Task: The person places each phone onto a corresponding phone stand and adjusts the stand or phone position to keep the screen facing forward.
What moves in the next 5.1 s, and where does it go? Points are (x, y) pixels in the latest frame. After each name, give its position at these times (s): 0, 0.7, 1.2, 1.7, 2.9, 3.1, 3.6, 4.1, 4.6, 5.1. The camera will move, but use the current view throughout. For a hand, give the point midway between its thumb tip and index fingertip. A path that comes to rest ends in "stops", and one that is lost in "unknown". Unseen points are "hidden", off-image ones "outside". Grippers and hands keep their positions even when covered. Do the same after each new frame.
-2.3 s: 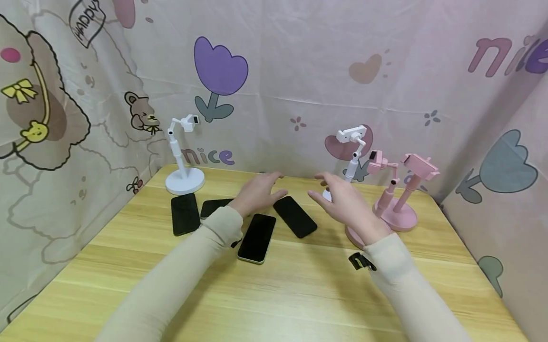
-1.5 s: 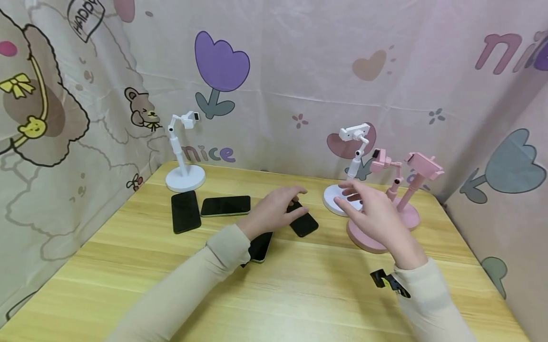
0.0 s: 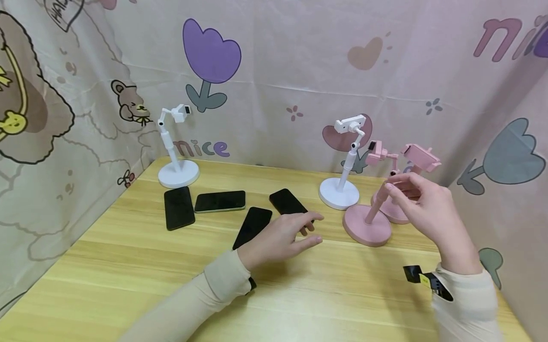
pink phone stand: (406, 186) (406, 186) (406, 186) (404, 185) (405, 186) (407, 187) (414, 191) (422, 201) (429, 210) (431, 225)
left hand: (318, 231) (323, 241) (328, 249) (331, 266) (330, 266) (330, 265) (330, 262) (331, 262) (333, 252) (331, 252)
right hand: (386, 186) (406, 187) (418, 178) (421, 171) (415, 169) (417, 170) (425, 174) (435, 183) (440, 192) (446, 206)

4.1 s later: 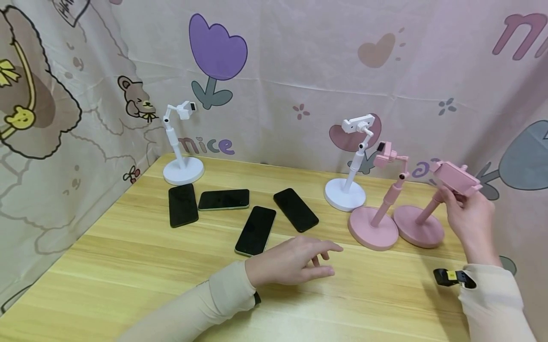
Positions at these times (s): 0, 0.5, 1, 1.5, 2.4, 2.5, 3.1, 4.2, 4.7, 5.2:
pink phone stand: (432, 205) (439, 216) (442, 231) (440, 243) (420, 251) (417, 251) (385, 251) (330, 241) (317, 235) (308, 232)
left hand: (334, 266) (337, 256) (335, 255) (331, 250) (328, 244) (328, 244) (327, 242) (317, 239) (308, 238) (301, 237)
right hand: (446, 186) (452, 196) (458, 212) (457, 227) (432, 233) (428, 233) (394, 231) (334, 222) (318, 215) (306, 216)

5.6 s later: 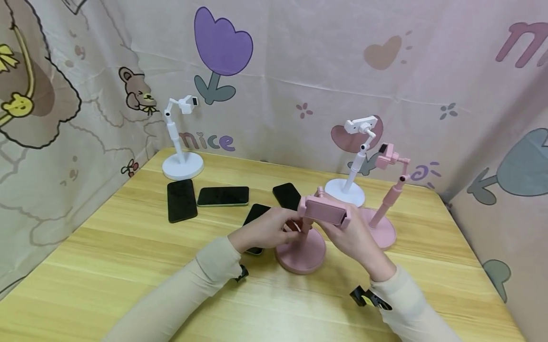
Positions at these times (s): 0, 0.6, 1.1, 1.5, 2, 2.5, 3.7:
black smartphone: (288, 198) (288, 198) (288, 198) (288, 198) (288, 198) (288, 198) (287, 186)
left hand: (299, 236) (298, 232) (298, 234) (299, 233) (299, 231) (299, 231) (291, 218)
right hand: (304, 212) (303, 210) (307, 212) (312, 208) (310, 204) (302, 195) (287, 194)

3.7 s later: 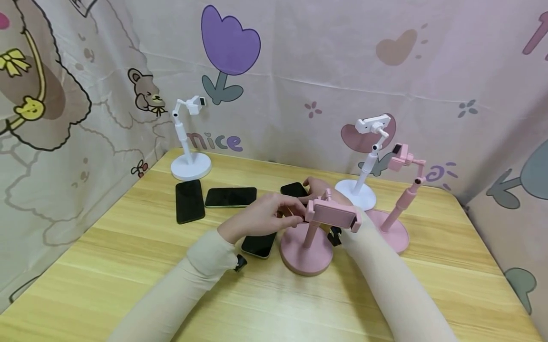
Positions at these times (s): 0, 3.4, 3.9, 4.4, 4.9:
black smartphone: (295, 192) (299, 180) (309, 174) (318, 171) (325, 172)
left hand: (299, 221) (314, 214) (314, 210) stops
right hand: (296, 195) (336, 218) (311, 173) (323, 168) (329, 168)

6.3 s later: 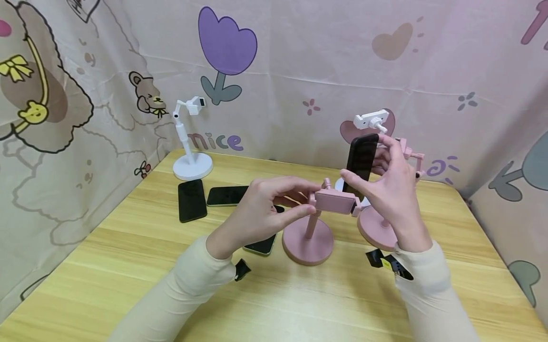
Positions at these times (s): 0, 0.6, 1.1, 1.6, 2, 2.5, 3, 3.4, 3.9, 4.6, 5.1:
black smartphone: (360, 165) (372, 165) (383, 165) (389, 165) (396, 163) (403, 161) (411, 161) (419, 161) (421, 167) (406, 166) (393, 159)
right hand: (356, 153) (369, 150) (375, 150) (382, 149) (392, 147) (396, 144) (407, 144) (417, 144) (417, 151) (405, 148) (387, 141)

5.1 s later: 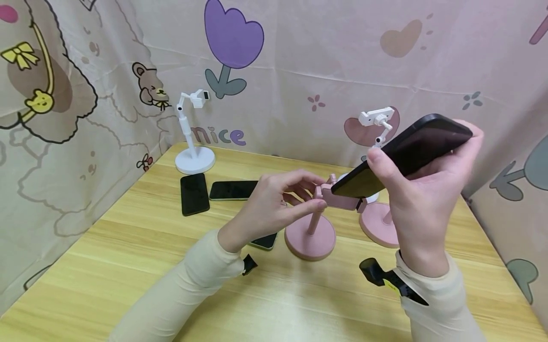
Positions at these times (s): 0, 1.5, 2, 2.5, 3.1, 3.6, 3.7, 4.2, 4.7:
black smartphone: (404, 155) (373, 157) (373, 156) (373, 158) (371, 161) (363, 163) (361, 164) (361, 167) (362, 169)
right hand: (399, 137) (366, 139) (368, 134) (371, 138) (364, 142) (353, 145) stops

